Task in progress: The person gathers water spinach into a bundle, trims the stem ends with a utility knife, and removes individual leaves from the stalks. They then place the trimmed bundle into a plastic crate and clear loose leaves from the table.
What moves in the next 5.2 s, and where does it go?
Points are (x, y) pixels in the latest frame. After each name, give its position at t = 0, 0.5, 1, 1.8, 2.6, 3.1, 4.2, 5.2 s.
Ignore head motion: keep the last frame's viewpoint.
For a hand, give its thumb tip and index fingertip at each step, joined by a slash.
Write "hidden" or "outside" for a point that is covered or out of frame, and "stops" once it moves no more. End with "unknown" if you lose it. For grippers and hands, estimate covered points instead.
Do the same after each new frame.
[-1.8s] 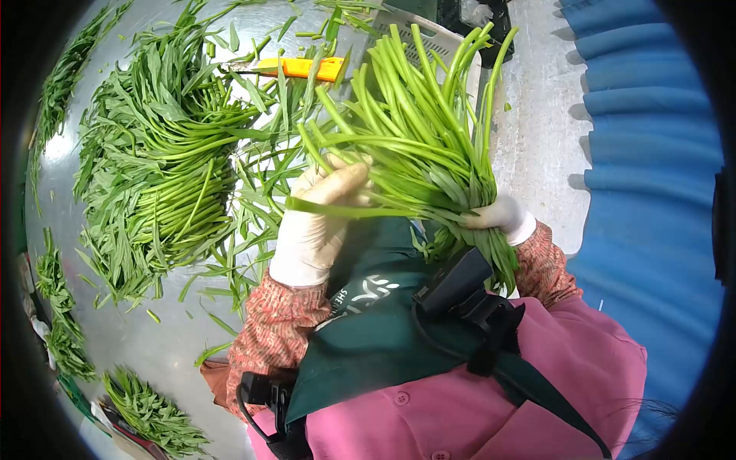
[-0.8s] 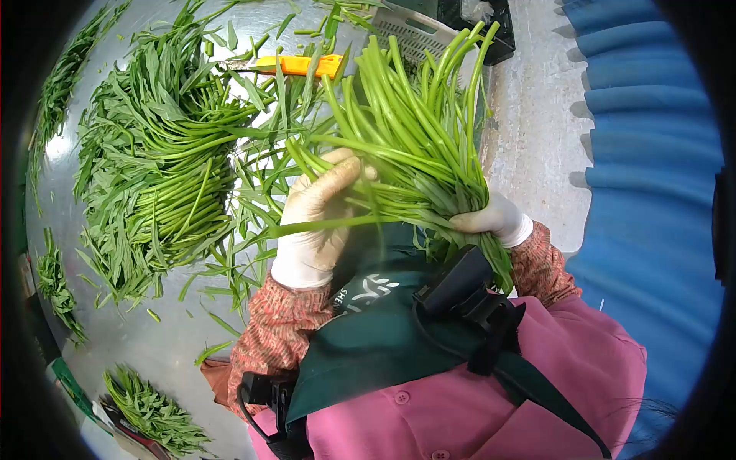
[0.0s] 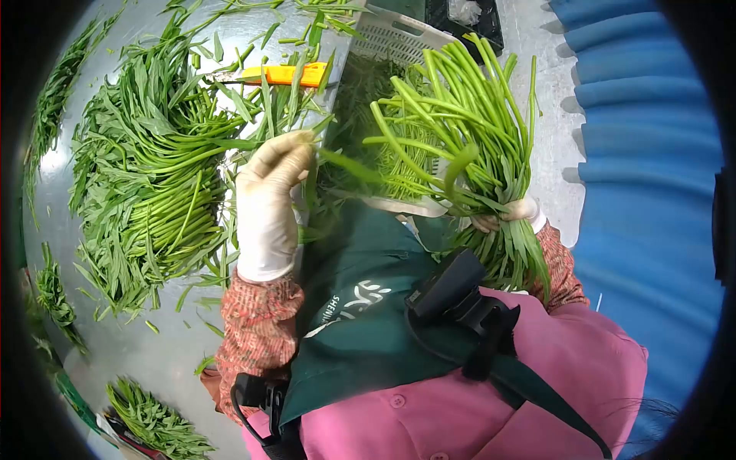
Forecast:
bundle of water spinach: (483, 167) (459, 174) (487, 158) (461, 164) (413, 188) (401, 192) (409, 209) (404, 200)
left hand: (303, 148)/(306, 136) (328, 154)/(334, 146) (344, 166)/(345, 146) (278, 148)/(283, 145) (351, 191)/(365, 174) (257, 153)/(253, 122) (214, 140)/(220, 120) (296, 153)/(279, 105)
right hand: (507, 217)/(465, 167) (470, 228)/(438, 178) (513, 190)/(475, 182) (483, 207)/(441, 193) (435, 239)/(416, 204) (434, 240)/(418, 210) (457, 244)/(444, 215) (454, 239)/(436, 200)

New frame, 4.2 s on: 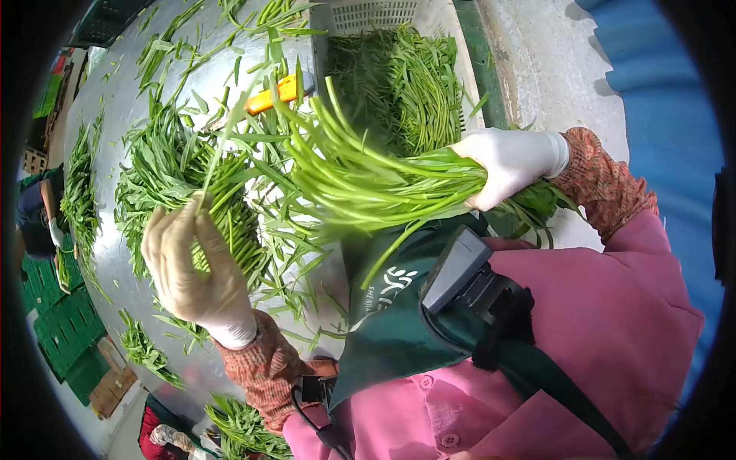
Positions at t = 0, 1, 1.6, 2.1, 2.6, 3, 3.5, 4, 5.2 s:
bundle of water spinach: (414, 184) (404, 178) (416, 201) (418, 199) (420, 162) (414, 164) (400, 158) (392, 154) (400, 116)
left hand: (201, 208)/(196, 196) (272, 184)/(240, 154) (353, 214)/(337, 187) (287, 189)/(286, 190) (331, 203)/(347, 169) (316, 235)/(311, 222) (325, 230)/(312, 201) (295, 218)/(289, 219) (162, 212)/(138, 194)
right hand: (472, 207)/(454, 178) (467, 203)/(439, 167) (462, 212)/(432, 182) (480, 202)/(443, 173) (456, 158)/(445, 136) (474, 153)/(424, 124) (464, 141)/(406, 116) (442, 139)/(401, 116) (476, 90)/(427, 60)

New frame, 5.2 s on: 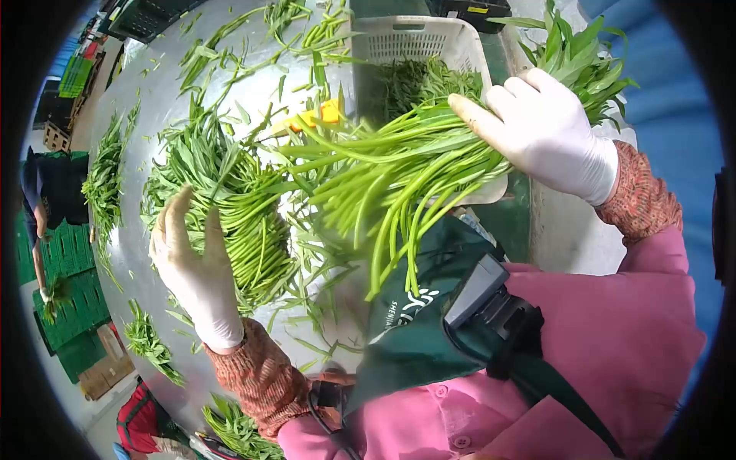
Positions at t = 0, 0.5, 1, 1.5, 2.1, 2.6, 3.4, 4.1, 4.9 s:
bundle of water spinach: (437, 147) (435, 120) (376, 159) (339, 227) (272, 250) outside (215, 273) (171, 282) (197, 275)
left hand: (209, 207)/(188, 186) (218, 226)/(212, 203) (391, 266)/(366, 191) (322, 214)/(301, 183) (385, 210)/(370, 164) (312, 342)/(226, 338) (276, 291)/(271, 268) (250, 298)/(248, 278) (266, 307)/(265, 287)
right hand: (502, 128)/(463, 100) (487, 141)/(455, 123) (422, 217)/(392, 187) (394, 272)/(378, 234) (449, 194)/(313, 106) (450, 46)/(422, 15) (287, 292)/(274, 256) (260, 317)/(225, 281) (277, 305)/(271, 273)

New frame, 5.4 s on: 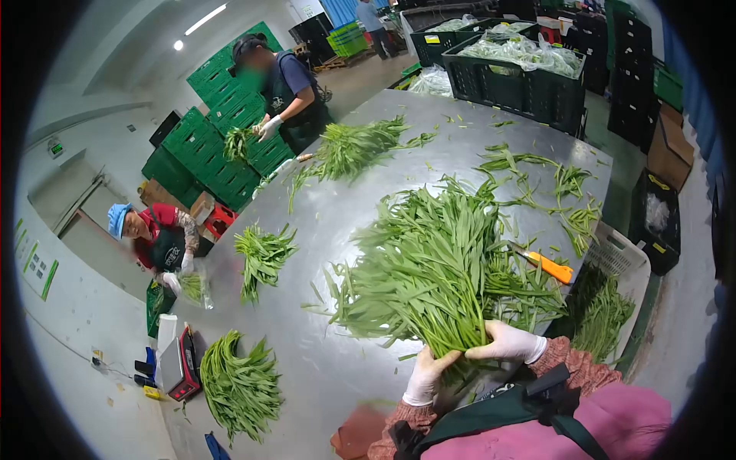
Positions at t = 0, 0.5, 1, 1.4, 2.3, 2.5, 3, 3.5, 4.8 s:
bundle of water spinach: (435, 287) (443, 302) (380, 315) (451, 302) (448, 313) (441, 304) (435, 314) (434, 318) (430, 322)
left hand: (457, 351)/(457, 334) (457, 342)/(464, 339) (419, 330)/(420, 317) (463, 327)/(465, 316) (463, 338)/(468, 321) (465, 331)/(462, 315) (474, 345)/(468, 319) (455, 345)/(464, 321) (465, 348)/(465, 332)
right hand: (468, 355)/(459, 335) (468, 338)/(467, 335) (591, 213)/(581, 213) (469, 337)/(463, 331) (541, 274)/(533, 277) (478, 332)/(475, 322) (467, 359)/(477, 338) (476, 342)/(479, 332) (476, 364)/(483, 358)

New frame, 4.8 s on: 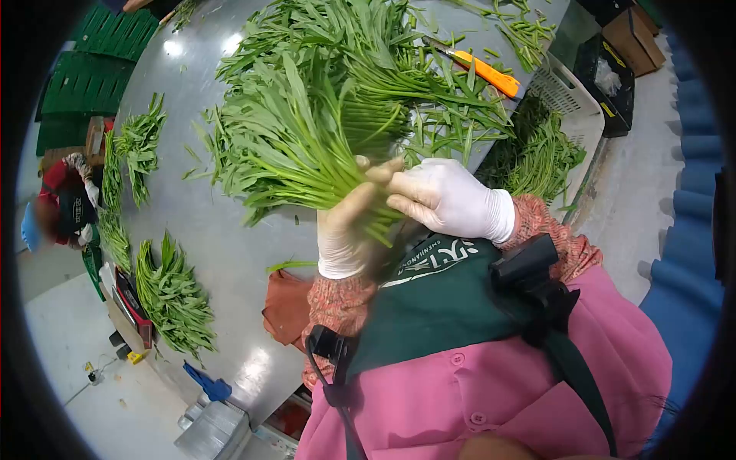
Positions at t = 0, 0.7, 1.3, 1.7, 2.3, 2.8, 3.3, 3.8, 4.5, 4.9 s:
bundle of water spinach: (305, 149) (277, 144) (244, 165) (239, 138) (413, 125) (399, 149) (342, 182) (325, 201) (311, 188) (333, 198)
left hand: (367, 184)/(364, 157) (393, 176)/(376, 152) (352, 184)/(369, 163) (373, 192)/(350, 167) (324, 200)/(324, 195) (299, 207)/(303, 202) (263, 220)/(262, 207) (244, 221)/(246, 208) (232, 210)/(231, 205) (231, 214)/(229, 201)
right hand: (393, 207)/(402, 195) (386, 156)/(364, 150) (356, 170)/(348, 155) (416, 50)/(369, 69) (441, 93)/(451, 80) (447, 77)/(444, 71) (520, 20)/(485, 13) (463, 115)/(455, 104) (519, 55)/(517, 25) (414, 8)/outside

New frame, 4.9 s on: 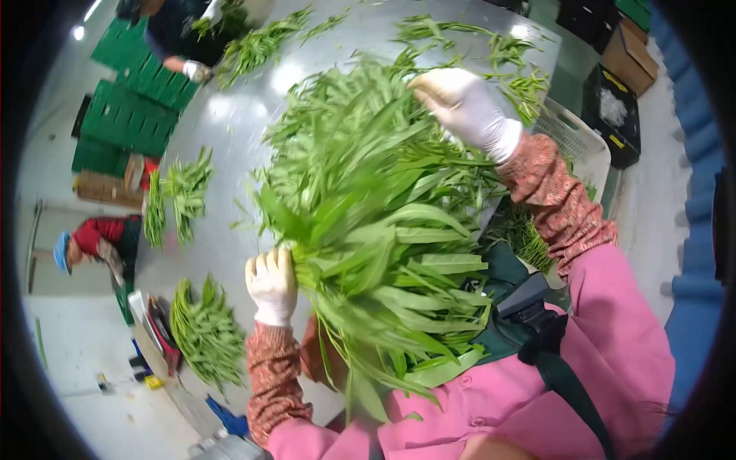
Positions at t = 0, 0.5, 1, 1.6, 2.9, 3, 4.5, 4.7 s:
bundle of water spinach: (368, 247) (277, 215) (119, 226) (164, 251) (194, 231) stops
handful of water spinach: hidden hidden hidden hidden (395, 121) (395, 121) (404, 99) (398, 102)
left hand: (282, 258)/(281, 246) (222, 242)/(218, 233) (151, 220)/(153, 218) (176, 239)/(177, 241) (383, 243)/(372, 227) (387, 244)/(376, 229) (385, 258)/(380, 243) (388, 255)/(383, 244)
right hand: (420, 96)/(405, 76) (509, 116)/(509, 101) (505, 144)/(505, 137) (496, 149)/(493, 143) (437, 169)/(438, 140) (435, 163)/(435, 139) (440, 112)/(438, 118) (430, 139)/(433, 127)

